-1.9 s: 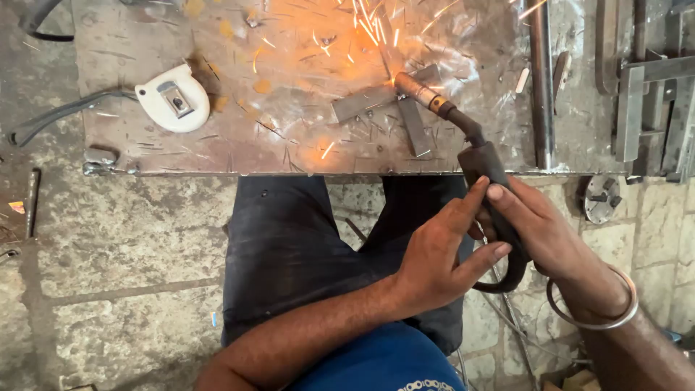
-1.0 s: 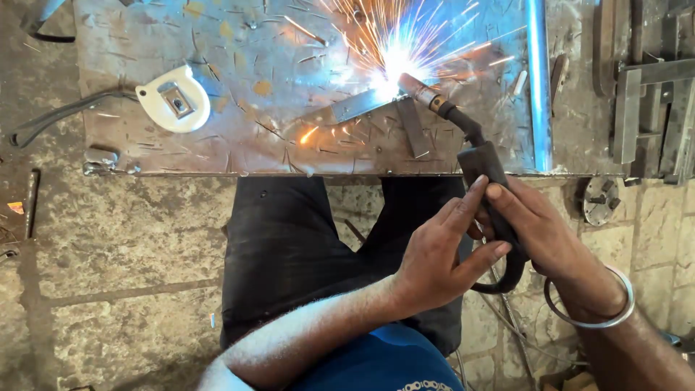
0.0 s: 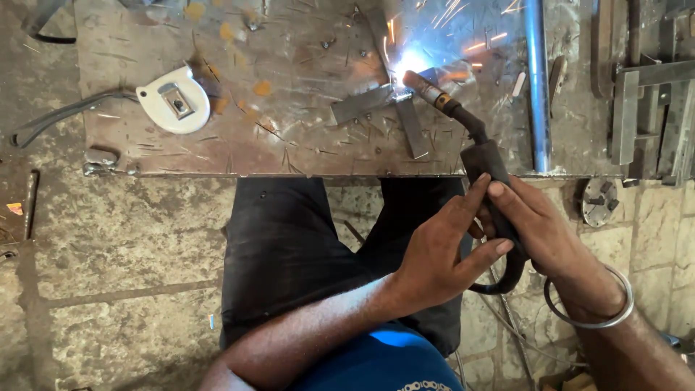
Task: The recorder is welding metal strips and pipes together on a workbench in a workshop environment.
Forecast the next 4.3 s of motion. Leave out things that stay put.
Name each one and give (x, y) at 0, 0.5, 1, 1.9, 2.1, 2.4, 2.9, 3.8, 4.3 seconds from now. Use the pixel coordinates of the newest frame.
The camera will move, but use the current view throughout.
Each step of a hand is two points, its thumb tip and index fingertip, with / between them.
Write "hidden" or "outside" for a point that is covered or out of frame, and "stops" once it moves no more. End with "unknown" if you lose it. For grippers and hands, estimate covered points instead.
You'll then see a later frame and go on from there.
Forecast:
MIG welding torch: (481, 161) (481, 164) (509, 167) (473, 195) (467, 196) (464, 198) (461, 198) (483, 188) (494, 162)
cross of flat steel strips: (395, 92) (395, 92) (395, 92) (429, 76) (424, 74) (439, 70) (403, 102) (410, 52) (414, 22)
left hand: (508, 249)/(483, 173) (507, 251)/(483, 174) (475, 230)/(471, 176) (398, 129)/(384, 89) (396, 136)/(379, 112) (420, 116)/(402, 94) (402, 27)/(383, 55) unknown
right hand: (497, 187)/(485, 205) (495, 189)/(484, 208) (516, 189)/(498, 202) (473, 222)/(470, 201) (467, 221)/(466, 201) (465, 223)/(464, 202) (462, 221)/(462, 201) (489, 204)/(475, 208) (499, 178)/(483, 188)

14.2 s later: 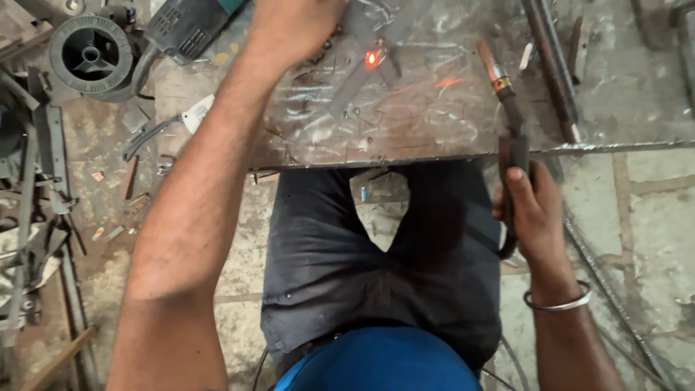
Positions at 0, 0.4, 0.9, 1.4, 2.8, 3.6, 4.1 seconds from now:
MIG welding torch: (514, 152) (499, 170) (498, 175) (453, 162) (443, 157) hidden hidden
cross of flat steel strips: (374, 58) (355, 84) (345, 89) (339, 87) (341, 89) (360, 80) (383, 72)
left hand: outside/(329, 10) (301, 98)/(286, 95) (305, 116)/(279, 100) (301, 118)/(279, 103) (302, 116)/(281, 101) (314, 109)/(301, 97) (349, 106)/(329, 87)
right hand: (515, 168)/(508, 176) (494, 184)/(496, 177) (498, 190)/(495, 202) (461, 175)/(461, 196) (453, 162)/(455, 194) unknown

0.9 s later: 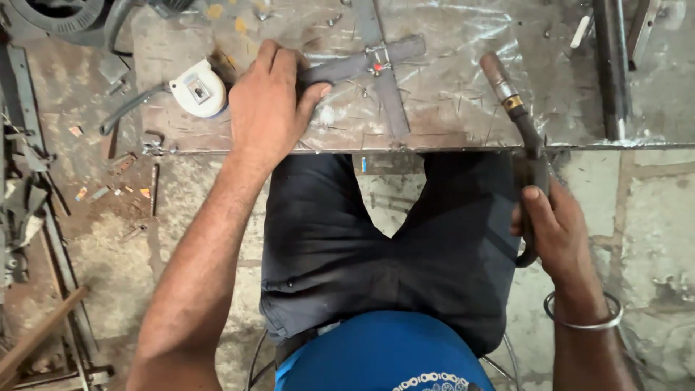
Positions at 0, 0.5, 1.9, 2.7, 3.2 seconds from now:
MIG welding torch: (531, 169) (489, 155) (481, 149) hidden hidden
cross of flat steel strips: (377, 60) (370, 57) (373, 60) (399, 51) (421, 42)
left hand: (326, 89)/(297, 68) (321, 91)/(296, 71) (322, 89)/(298, 69) (340, 83)/(325, 67) (378, 81)/(356, 55)
right hand: (531, 187)/(523, 198) (499, 171)/(493, 192) (496, 158)/(489, 190) unknown

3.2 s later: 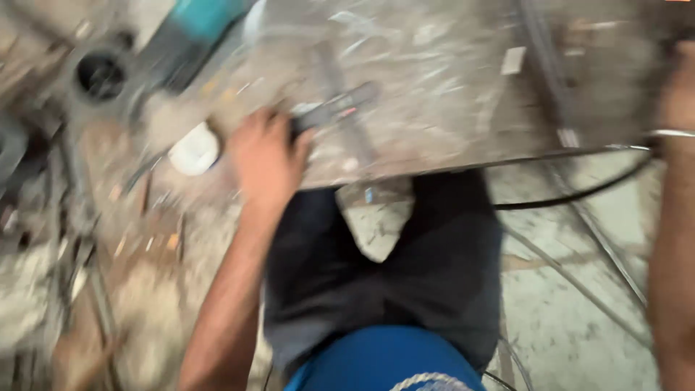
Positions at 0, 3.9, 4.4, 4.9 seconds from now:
cross of flat steel strips: (340, 106) (325, 86) (360, 91) (350, 111)
left hand: (309, 143)/(287, 125) (287, 127)/(267, 114) (379, 38)/(343, 48) (312, 60)/(289, 79)

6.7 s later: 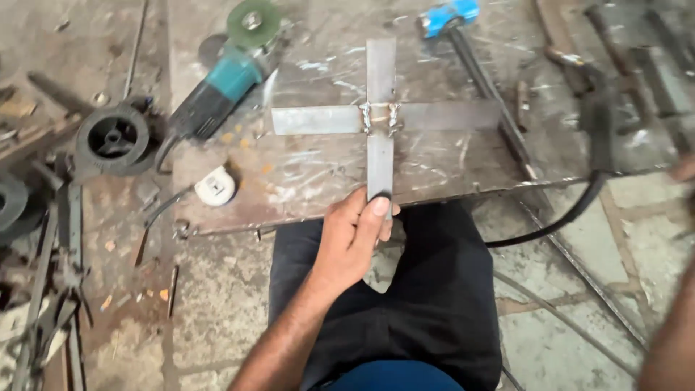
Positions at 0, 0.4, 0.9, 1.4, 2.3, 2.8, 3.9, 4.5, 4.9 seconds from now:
cross of flat steel strips: (380, 117) (443, 127) (433, 177) (427, 175) (388, 103) (491, 176) (316, 178) (335, 173) (362, 162)
steel try square: (553, 142) (497, 186) (483, 193) (477, 199) (506, 173) (501, 180) (410, 206) (402, 214) (425, 216)
left hand: (381, 201)/(392, 210) (425, 238)/(423, 237) (425, 279)/(425, 262) (430, 280)/(430, 252) (346, 214)/(345, 173) (398, 220)/(406, 223) (336, 229)/(348, 234) (338, 229)/(353, 235) (355, 234)/(363, 216)

